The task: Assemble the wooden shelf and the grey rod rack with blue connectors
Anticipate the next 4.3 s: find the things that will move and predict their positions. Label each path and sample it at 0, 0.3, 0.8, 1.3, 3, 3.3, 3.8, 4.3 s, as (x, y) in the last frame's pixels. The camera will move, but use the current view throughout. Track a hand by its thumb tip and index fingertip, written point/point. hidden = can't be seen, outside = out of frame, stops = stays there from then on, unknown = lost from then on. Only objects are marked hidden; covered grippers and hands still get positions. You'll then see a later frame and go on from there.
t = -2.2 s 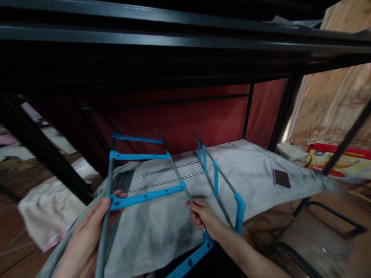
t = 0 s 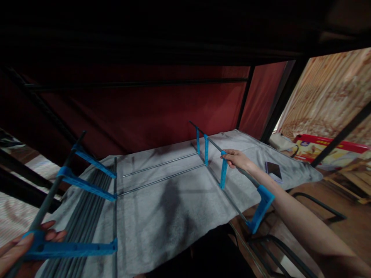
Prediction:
grey rack side frame with blue connectors: (206, 151) (217, 149) stops
thin grey rod: (165, 178) (165, 178) (165, 178) (165, 178) (179, 174) stops
right hand: (220, 157)/(222, 159) (235, 156)/(235, 158) (241, 161)/(238, 155) (255, 200)/(245, 185) (160, 185)/(156, 185) (161, 185)/(156, 185) stops

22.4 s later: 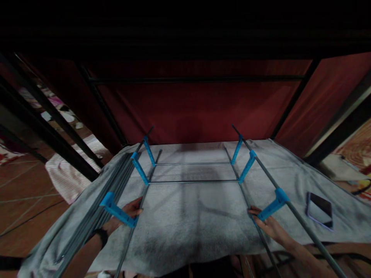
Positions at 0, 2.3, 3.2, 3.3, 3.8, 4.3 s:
thin grey rod: (194, 163) (194, 163) (185, 163) (184, 163) stops
right hand: (253, 217)/(247, 214) (225, 168)/(226, 164) (226, 165)/(225, 161) (226, 165)/(224, 161) unknown

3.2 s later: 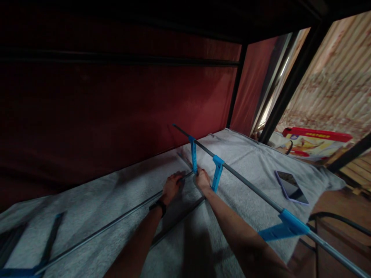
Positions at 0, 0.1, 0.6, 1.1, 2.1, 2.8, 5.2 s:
grey rack side frame with blue connectors: (17, 272) (17, 272) (17, 272) (17, 272) (17, 272) (17, 272) (48, 243)
grey rack side frame with blue connectors: (217, 175) (216, 175) (216, 176) (215, 177) (213, 177) (213, 177) (214, 166)
thin grey rod: (177, 221) (177, 221) (177, 221) (177, 221) (143, 254) (141, 252) (149, 228)
thin grey rod: (133, 209) (132, 210) (130, 214) (131, 214) (114, 243) stops
left hand: (180, 183)/(183, 178) (179, 184)/(183, 178) (179, 185)/(183, 179) (180, 186)/(183, 180) (151, 234)/(153, 220) outside outside

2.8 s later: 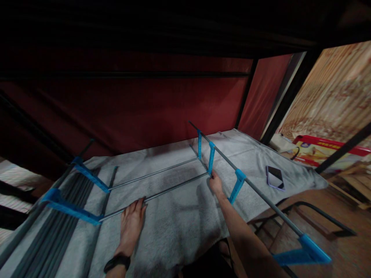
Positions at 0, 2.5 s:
grey rack side frame with blue connectors: (74, 210) (88, 188)
thin grey rod: (161, 193) (166, 182)
left hand: (144, 207)/(143, 200) (109, 203)/(107, 203)
right hand: (212, 180)/(209, 169) (210, 169)/(210, 169)

